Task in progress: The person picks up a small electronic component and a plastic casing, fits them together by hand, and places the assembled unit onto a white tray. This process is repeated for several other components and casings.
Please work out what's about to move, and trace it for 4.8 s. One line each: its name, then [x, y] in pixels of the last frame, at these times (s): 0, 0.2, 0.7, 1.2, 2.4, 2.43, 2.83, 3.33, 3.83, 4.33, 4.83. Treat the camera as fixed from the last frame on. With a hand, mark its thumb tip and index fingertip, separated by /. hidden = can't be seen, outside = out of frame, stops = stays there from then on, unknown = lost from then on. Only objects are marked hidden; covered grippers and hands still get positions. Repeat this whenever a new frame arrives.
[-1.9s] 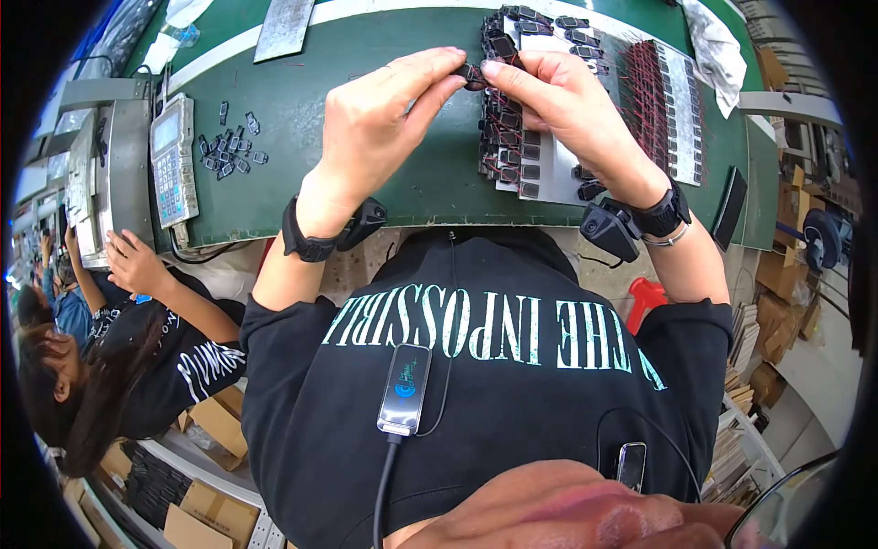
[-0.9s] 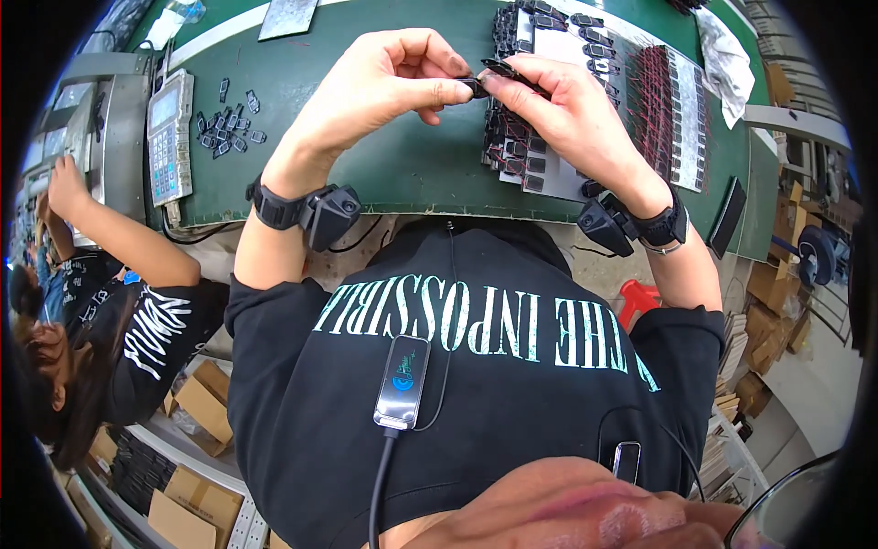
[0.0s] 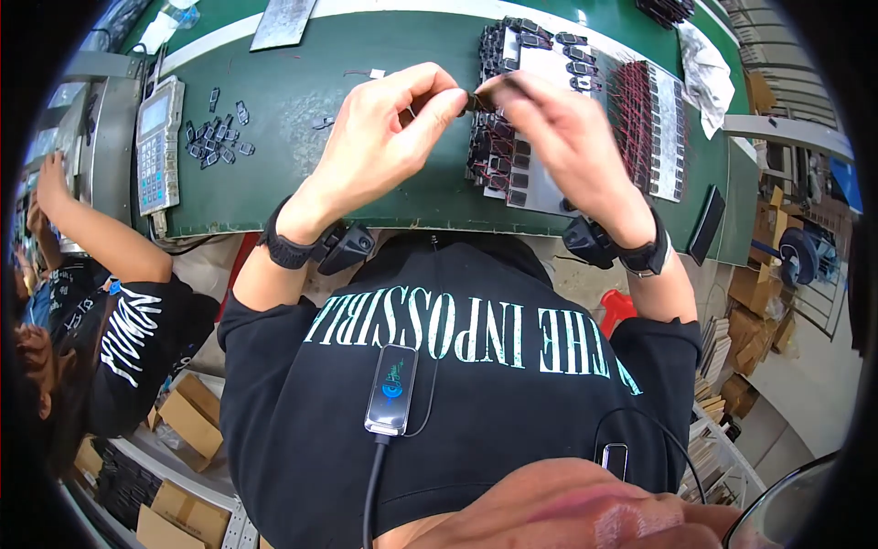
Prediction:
black casing with wired component: [476, 102] [469, 47] [470, 28] [528, 58] [501, 61] [504, 70] [517, 85] [504, 94] [491, 104] [491, 104] hidden
black casing with wired component: [514, 85] [652, 55] [664, 69] [609, 42] [617, 80] [618, 80] [615, 84] [602, 99] [500, 81] [498, 90] [491, 92]
left hand: [459, 97]/[449, 113] [461, 40]/[461, 66] [467, 25]/[469, 52] [511, 55]/[499, 62] [486, 55]/[481, 67] [485, 58]/[478, 68] [504, 79]/[487, 72] [610, 77]/[607, 65] [486, 74]/[483, 73] [486, 89]/[461, 98] [504, 151]/[478, 166]
right hand: [512, 95]/[497, 86] [626, 70]/[599, 68] [648, 71]/[628, 80] [596, 49]/[587, 62] [611, 85]/[615, 109] [614, 86]/[619, 111] [608, 88]/[607, 111] [588, 103]/[575, 113] [581, 116]/[572, 117] stops

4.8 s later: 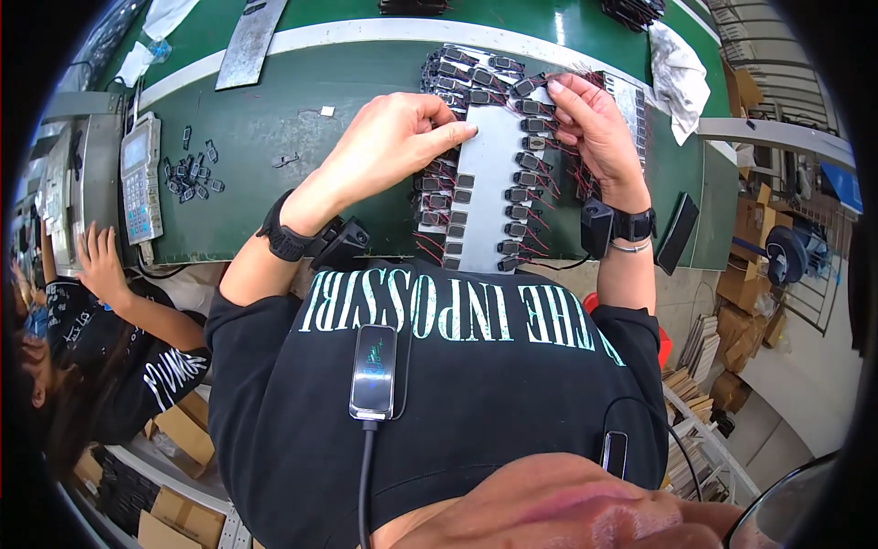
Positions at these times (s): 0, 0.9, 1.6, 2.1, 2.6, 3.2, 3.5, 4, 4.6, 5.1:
black plastic casing: [285, 161] [285, 161] [285, 161] [274, 142] [311, 133] [317, 129] [325, 142] [335, 137] [404, 85] [464, 88]
small wired electronic component: hidden hidden hidden hidden hidden [612, 60] [607, 41] [585, 51] [549, 65] [474, 83]
left hand: [469, 132]/[448, 145] [451, 98]/[428, 111] [268, 109]/[267, 115] [283, 140]/[280, 131] [311, 137]/[304, 128] [319, 126]/[316, 108] [328, 144]/[320, 129] [338, 142]/[329, 132] [380, 84]/[395, 61] [447, 86]/[459, 61]
right hand: [551, 86]/[543, 88] [528, 46]/[523, 36] [602, 48]/[597, 26] [616, 75]/[589, 44] [604, 72]/[575, 41] [641, 69]/[618, 39] [617, 63]/[608, 35] [598, 75]/[581, 40] [565, 72]/[543, 60] [490, 87]/[505, 80]

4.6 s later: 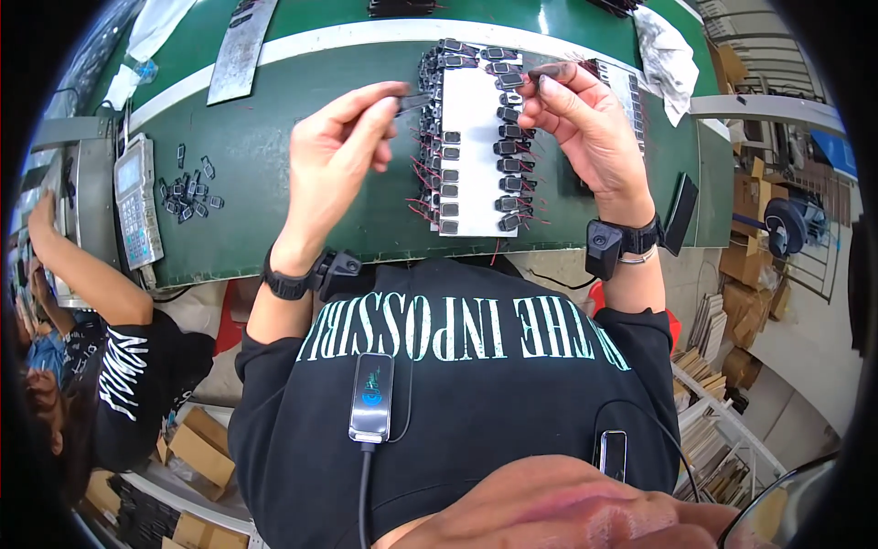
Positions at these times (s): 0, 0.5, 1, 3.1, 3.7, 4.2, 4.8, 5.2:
black plastic casing: [414, 100] [465, 103] [465, 111] [475, 116] [464, 111] [452, 116] [464, 111] [470, 83]
small wired electronic component: [535, 81] [470, 103] [468, 109] [477, 115] [466, 109] [453, 116] [461, 112] [467, 82]
left hand: [389, 107]/[400, 87] [448, 107]/[457, 85] [453, 128]/[456, 95] [466, 133]/[460, 109] [449, 122]/[442, 100] [445, 122]/[440, 94] [450, 103]/[435, 102] [455, 72]/[429, 86]
right hand: [549, 85]/[530, 77] [486, 104]/[498, 98] [481, 113]/[501, 110] [485, 119]/[507, 118] [487, 111]/[488, 91] [468, 115]/[461, 97] [499, 106]/[494, 81] [527, 105]/[519, 83]

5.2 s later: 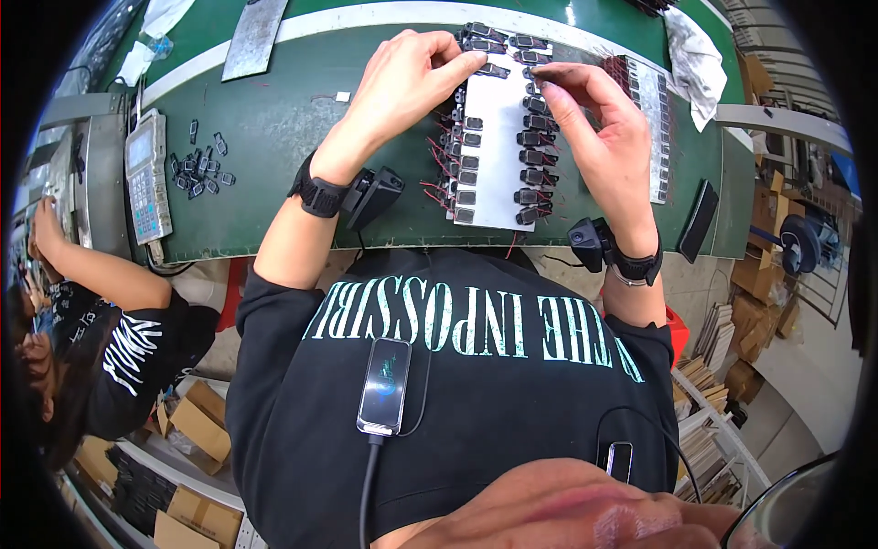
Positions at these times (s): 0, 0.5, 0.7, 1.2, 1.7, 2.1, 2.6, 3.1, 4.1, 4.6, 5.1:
small silver-backed wired component: [343, 96] [336, 98] [353, 94] [432, 83] [630, 66] [633, 56] [596, 112] [573, 103] [484, 61] [484, 64] [488, 75]
pile of black plastic casings: [199, 169] [199, 169] [199, 169] [199, 169] [210, 156] [265, 140] [296, 148] stops
black plastic casing: hidden hidden hidden hidden hidden hidden hidden [305, 90] [477, 65] [479, 69] [485, 80]
left hand: [477, 60]/[450, 73] [340, 86]/[330, 80] [344, 99]/[343, 90] [429, 95]/[433, 81] [221, 142]/[198, 116] [322, 138]/[284, 110] [261, 121]/[261, 112] [296, 97]/[301, 86] [459, 67]/[472, 47] [467, 76]/[477, 55] [472, 86]/[479, 70]
right hand: [548, 94]/[542, 73] [548, 83]/[537, 68] [540, 84]/[527, 65] [487, 87]/[467, 60] [650, 82]/[628, 51] [658, 79]/[631, 45] [613, 122]/[601, 101] [595, 114]/[589, 100] [504, 74]/[500, 63] [503, 76]/[499, 63] [501, 86]/[498, 71]

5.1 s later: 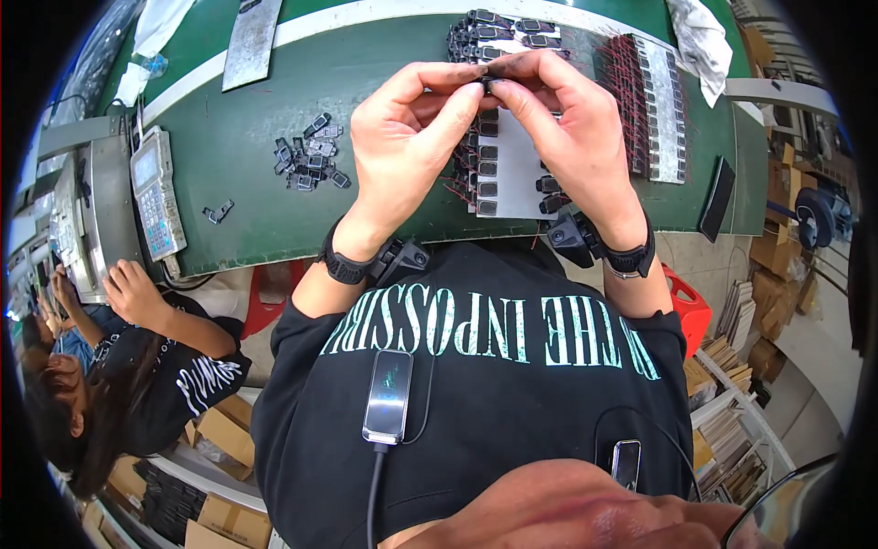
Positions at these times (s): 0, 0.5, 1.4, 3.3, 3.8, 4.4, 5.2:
black plastic casing: hidden hidden hidden [467, 70] [473, 79] [482, 87] [482, 91]
small wired electronic component: hidden hidden [483, 116] [474, 69] [478, 77] [486, 86] [486, 89]
left hand: [472, 92]/[478, 75] [479, 90]/[476, 75] [385, 68]/[373, 57] [453, 78]/[460, 57] [455, 85]/[465, 63] [466, 95]/[472, 73] [467, 97]/[472, 77]
right hand: [501, 89]/[498, 73] [539, 102]/[540, 81] [517, 120]/[513, 107] [493, 78]/[493, 68] [492, 83]/[503, 81] [503, 89]/[509, 84] [501, 95]/[508, 87]

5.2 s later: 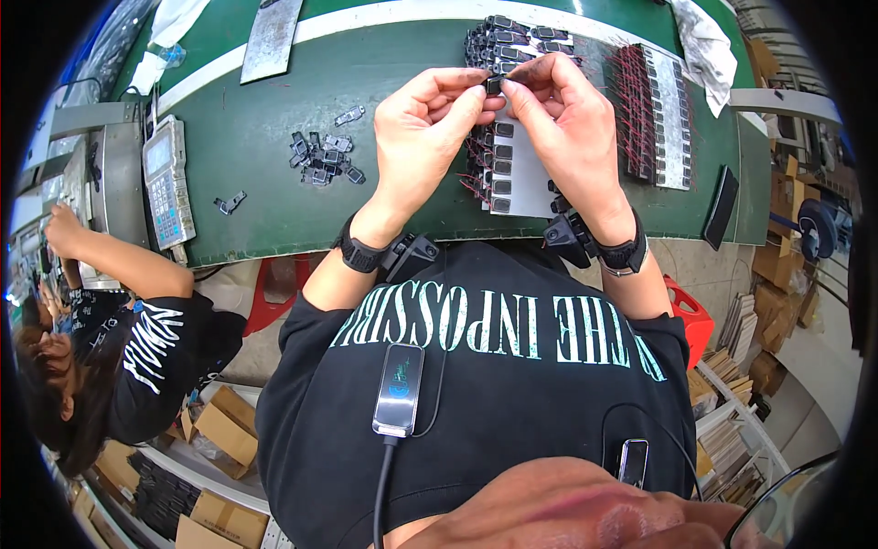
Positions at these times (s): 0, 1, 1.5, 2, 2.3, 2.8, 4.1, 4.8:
black plastic casing: [491, 85] [458, 71] [493, 92] [497, 89] [504, 89] [484, 87] hidden hidden
small wired electronic component: [495, 85] [464, 73] [497, 92] [499, 90] [495, 88] [483, 86] hidden hidden
black plastic casing: [350, 115] [350, 115] [350, 115] [350, 115] [350, 115] [350, 115] [356, 106] [511, 137]
small wired electronic component: hidden hidden hidden hidden hidden hidden [496, 122] [517, 93]
left hand: [477, 90]/[482, 73] [451, 86]/[448, 70] [474, 92]/[482, 75] [483, 95]/[491, 77] [477, 87]/[482, 72] [473, 89]/[475, 73] [344, 108]/[344, 96] [494, 115]/[505, 98]
right hand: [510, 89]/[517, 82] [474, 82]/[474, 71] [512, 92]/[504, 83] [510, 90]/[508, 85] [525, 77]/[503, 79] [501, 92]/[501, 83] [514, 119]/[511, 106] [535, 97]/[516, 78]

